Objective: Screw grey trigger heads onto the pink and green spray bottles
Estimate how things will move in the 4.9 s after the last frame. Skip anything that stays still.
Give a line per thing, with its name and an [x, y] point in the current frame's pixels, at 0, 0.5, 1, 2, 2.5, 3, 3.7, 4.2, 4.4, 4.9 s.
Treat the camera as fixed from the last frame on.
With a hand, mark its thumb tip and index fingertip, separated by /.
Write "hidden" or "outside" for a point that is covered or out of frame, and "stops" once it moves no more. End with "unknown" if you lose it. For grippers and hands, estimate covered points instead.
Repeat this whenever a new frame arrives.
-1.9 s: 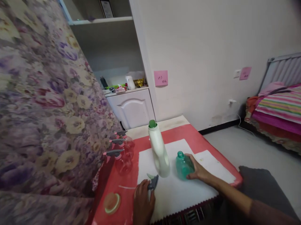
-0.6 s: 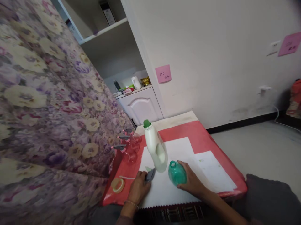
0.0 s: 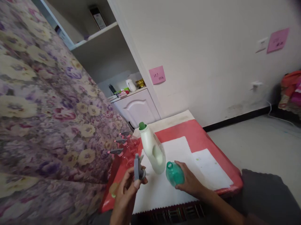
grey trigger head with pale green collar: [138, 169] [147, 154] [153, 152] [166, 155] [167, 156] stops
left hand: [138, 179]/[140, 169] [146, 163]/[150, 154] [154, 160]/[156, 154] [168, 161]/[169, 159] [168, 162]/[169, 161] [167, 161]/[169, 163] stops
right hand: [179, 187]/[175, 162] [178, 187]/[175, 162] [179, 187]/[175, 162] [178, 186]/[174, 161] [174, 169]/[171, 160] [172, 168]/[171, 164] [172, 169]/[171, 164] [170, 167]/[170, 163] [170, 168]/[168, 161] [170, 168]/[167, 163]

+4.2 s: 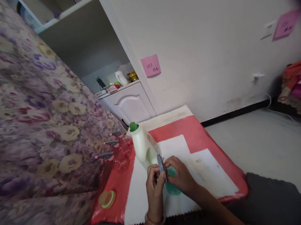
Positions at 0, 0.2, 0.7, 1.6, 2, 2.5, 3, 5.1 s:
green translucent spray bottle: [172, 181] [172, 181] [173, 181] [172, 181] [172, 182] [172, 182] [173, 182] [124, 190]
grey trigger head with pale green collar: [161, 165] [161, 165] [161, 165] [161, 165] [161, 165] [162, 165] [162, 165] [107, 179]
left hand: [163, 172]/[164, 174] [163, 172]/[164, 174] [163, 172]/[164, 173] [164, 171]/[165, 172] [165, 172]/[165, 173] [164, 172]/[165, 172] [164, 172]/[165, 172] [115, 181]/[109, 185]
right hand: [167, 176]/[167, 172] [166, 177]/[165, 169] [167, 178]/[164, 172] [167, 176]/[166, 171] [166, 175]/[166, 171] [166, 177]/[166, 169] [167, 177]/[165, 170] [184, 180]/[181, 173]

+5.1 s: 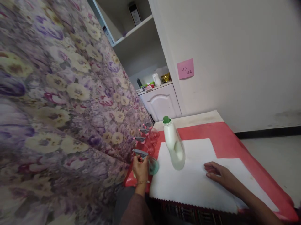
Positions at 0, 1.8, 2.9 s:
green translucent spray bottle: [152, 166] [147, 161] [145, 160]
left hand: [147, 156]/[142, 157] [141, 157]/[137, 156] [164, 184]/[161, 193]
right hand: [208, 174]/[205, 168] [203, 178]/[201, 173] [190, 197]/[192, 199]

